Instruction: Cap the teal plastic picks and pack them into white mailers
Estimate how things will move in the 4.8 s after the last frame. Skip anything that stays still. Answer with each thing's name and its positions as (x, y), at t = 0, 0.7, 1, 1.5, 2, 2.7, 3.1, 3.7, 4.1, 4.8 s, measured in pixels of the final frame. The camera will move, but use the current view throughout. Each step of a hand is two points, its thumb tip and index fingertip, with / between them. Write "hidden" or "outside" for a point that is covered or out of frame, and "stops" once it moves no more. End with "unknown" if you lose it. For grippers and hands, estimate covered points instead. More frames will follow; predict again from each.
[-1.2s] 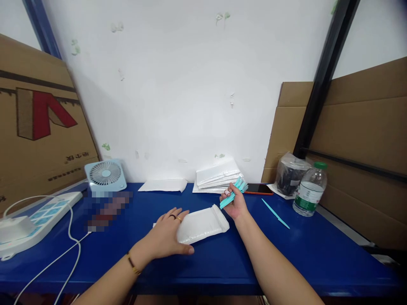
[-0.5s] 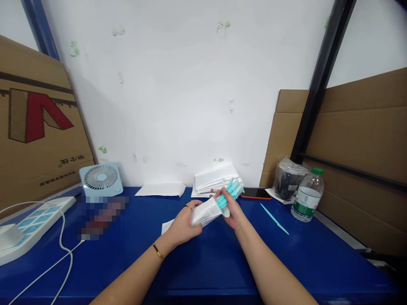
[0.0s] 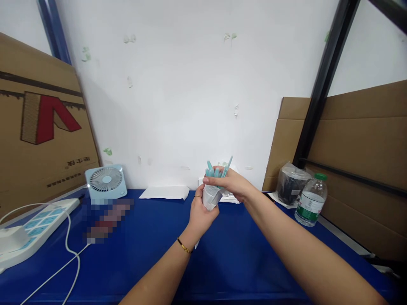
white bubble mailer: (209, 202) (199, 207) (198, 238) (195, 227) (179, 187) (166, 180) (181, 177) stops
white bubble mailer: (221, 179) (221, 179) (221, 179) (221, 179) (221, 179) (216, 181) (211, 174) (189, 201) (187, 185) (165, 182)
left hand: (216, 205)/(209, 184) (208, 196)/(211, 189) (200, 256)/(212, 242) (211, 255)/(215, 254) (189, 213)/(198, 220) (159, 189)/(158, 189) (181, 186)/(187, 191) unknown
right hand: (207, 181)/(206, 178) (221, 193)/(221, 186) (220, 269)/(219, 268) (218, 260)/(217, 252) (205, 180)/(205, 183) (216, 172)/(220, 168) (222, 170)/(222, 168) (209, 211)/(203, 211) (214, 201)/(208, 200) (225, 199)/(231, 211)

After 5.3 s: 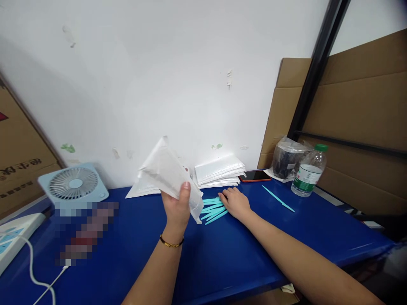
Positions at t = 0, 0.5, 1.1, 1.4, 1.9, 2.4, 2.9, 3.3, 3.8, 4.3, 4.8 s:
white bubble mailer: (170, 176) (175, 192) (173, 188) (144, 173) (164, 210) (157, 206) stops
bunch of teal plastic picks: (214, 209) (216, 211) (222, 213) (212, 210) (217, 215) (213, 226) (221, 225) stops
left hand: (186, 182)/(178, 174) (161, 181)/(172, 179) (165, 182)/(169, 176) (153, 173)/(139, 163) (183, 220)/(184, 198) (174, 211)/(175, 199) (206, 206)/(207, 208) (205, 201)/(205, 202) (218, 217)/(212, 216) (212, 208)/(208, 205) (209, 205)/(204, 203)
right hand: (220, 194)/(224, 199) (211, 201)/(208, 196) (208, 205)/(205, 199) (220, 205)/(220, 202) (220, 226)/(210, 202) (216, 217)/(211, 199) (223, 205)/(223, 204) (230, 198)/(231, 197) (223, 214)/(222, 210) (229, 202)/(230, 201) (231, 198)/(233, 197)

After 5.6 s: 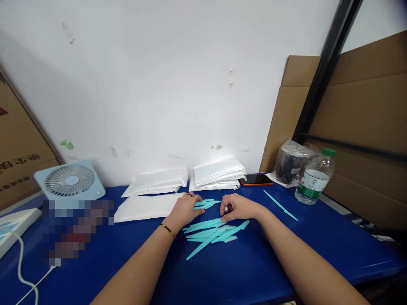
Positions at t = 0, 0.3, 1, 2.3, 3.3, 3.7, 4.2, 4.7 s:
left hand: (204, 212)/(202, 201) (207, 204)/(206, 202) (210, 223)/(207, 220) (211, 227)/(203, 222) (213, 231)/(208, 229) (205, 215)/(200, 212) (225, 232)/(221, 231) (211, 223)/(208, 218)
right hand: (224, 221)/(223, 215) (222, 215)/(223, 211) (229, 225)/(229, 221) (227, 224)/(227, 219) (229, 231)/(230, 226) (234, 211)/(236, 209) (246, 235)/(241, 228) (233, 207)/(234, 206)

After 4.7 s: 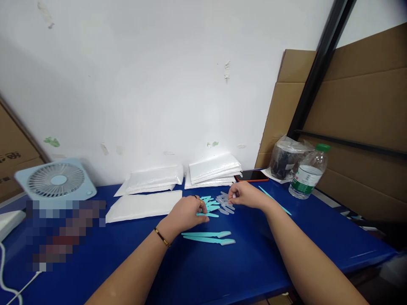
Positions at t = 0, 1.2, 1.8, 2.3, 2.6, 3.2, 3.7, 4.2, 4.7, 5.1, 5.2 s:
bunch of teal plastic picks: (206, 205) (206, 205) (212, 219) (203, 226) stops
teal plastic pick: hidden hidden (194, 201) (199, 201) (202, 198) (205, 201) (202, 195) stops
left hand: (208, 220)/(205, 214) (207, 225)/(203, 220) (221, 238)/(216, 212) (195, 203)/(193, 202) (197, 199)/(196, 200) (201, 200)/(201, 201) (204, 209)/(201, 211) (199, 201)/(197, 203) (202, 200)/(201, 200) (206, 216)/(203, 215) (204, 214)/(202, 216)
right hand: (230, 204)/(231, 202) (230, 221)/(233, 218) (225, 198)/(222, 200) (227, 206)/(225, 205) (225, 200)/(223, 201) (216, 198)/(213, 200) (221, 198)/(222, 196) (225, 200)/(219, 194) (217, 199)/(213, 196) (237, 203)/(237, 203) (236, 206)/(236, 204)

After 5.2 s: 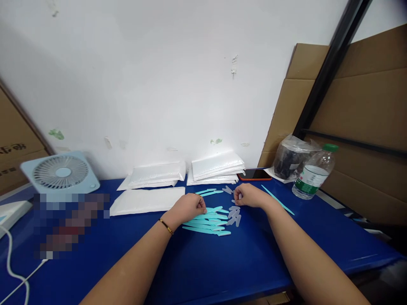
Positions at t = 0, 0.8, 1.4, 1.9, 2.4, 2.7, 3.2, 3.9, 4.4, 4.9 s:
teal plastic pick: hidden hidden hidden (211, 204) (209, 204) (209, 203) (206, 197) hidden hidden hidden
teal plastic pick: hidden hidden hidden hidden hidden hidden hidden (212, 206) (211, 189) (209, 189)
left hand: (206, 211)/(204, 213) (204, 194)/(202, 200) (204, 194)/(202, 201) (204, 210)/(203, 207) (202, 202)/(200, 206) (204, 201)/(201, 206) (204, 200)/(203, 198) (204, 206)/(201, 208) (204, 195)/(203, 197) (201, 191)/(200, 193)
right hand: (238, 204)/(238, 203) (226, 192)/(223, 195) (225, 194)/(221, 198) (233, 196)/(230, 196) (235, 206)/(231, 206) (231, 205)/(227, 205) (224, 197)/(223, 196) (250, 203)/(249, 200) (234, 176)/(233, 176) (232, 183)/(231, 181)

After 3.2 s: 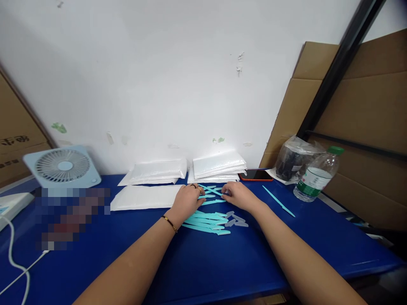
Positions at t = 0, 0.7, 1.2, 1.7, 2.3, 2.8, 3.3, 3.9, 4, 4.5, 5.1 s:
teal plastic pick: hidden (212, 205) (212, 188) (210, 187) (204, 190) (204, 189) hidden hidden hidden hidden hidden
left hand: (205, 198)/(204, 197) (204, 205)/(201, 207) (205, 193)/(204, 195) (201, 189)/(200, 192) (198, 192)/(198, 194) (211, 213)/(207, 213) (209, 202)/(205, 203) (209, 202)/(205, 203) (207, 199)/(204, 200) (208, 199)/(204, 200) (207, 202)/(204, 199)
right hand: (224, 196)/(223, 195) (251, 204)/(249, 200) (235, 175)/(234, 176) (233, 182)/(232, 180) (232, 190)/(231, 190) (233, 197)/(234, 196) (232, 204)/(232, 202) (230, 201)/(230, 201) (234, 201)/(234, 201) (232, 201)/(232, 200) (237, 191)/(235, 192)

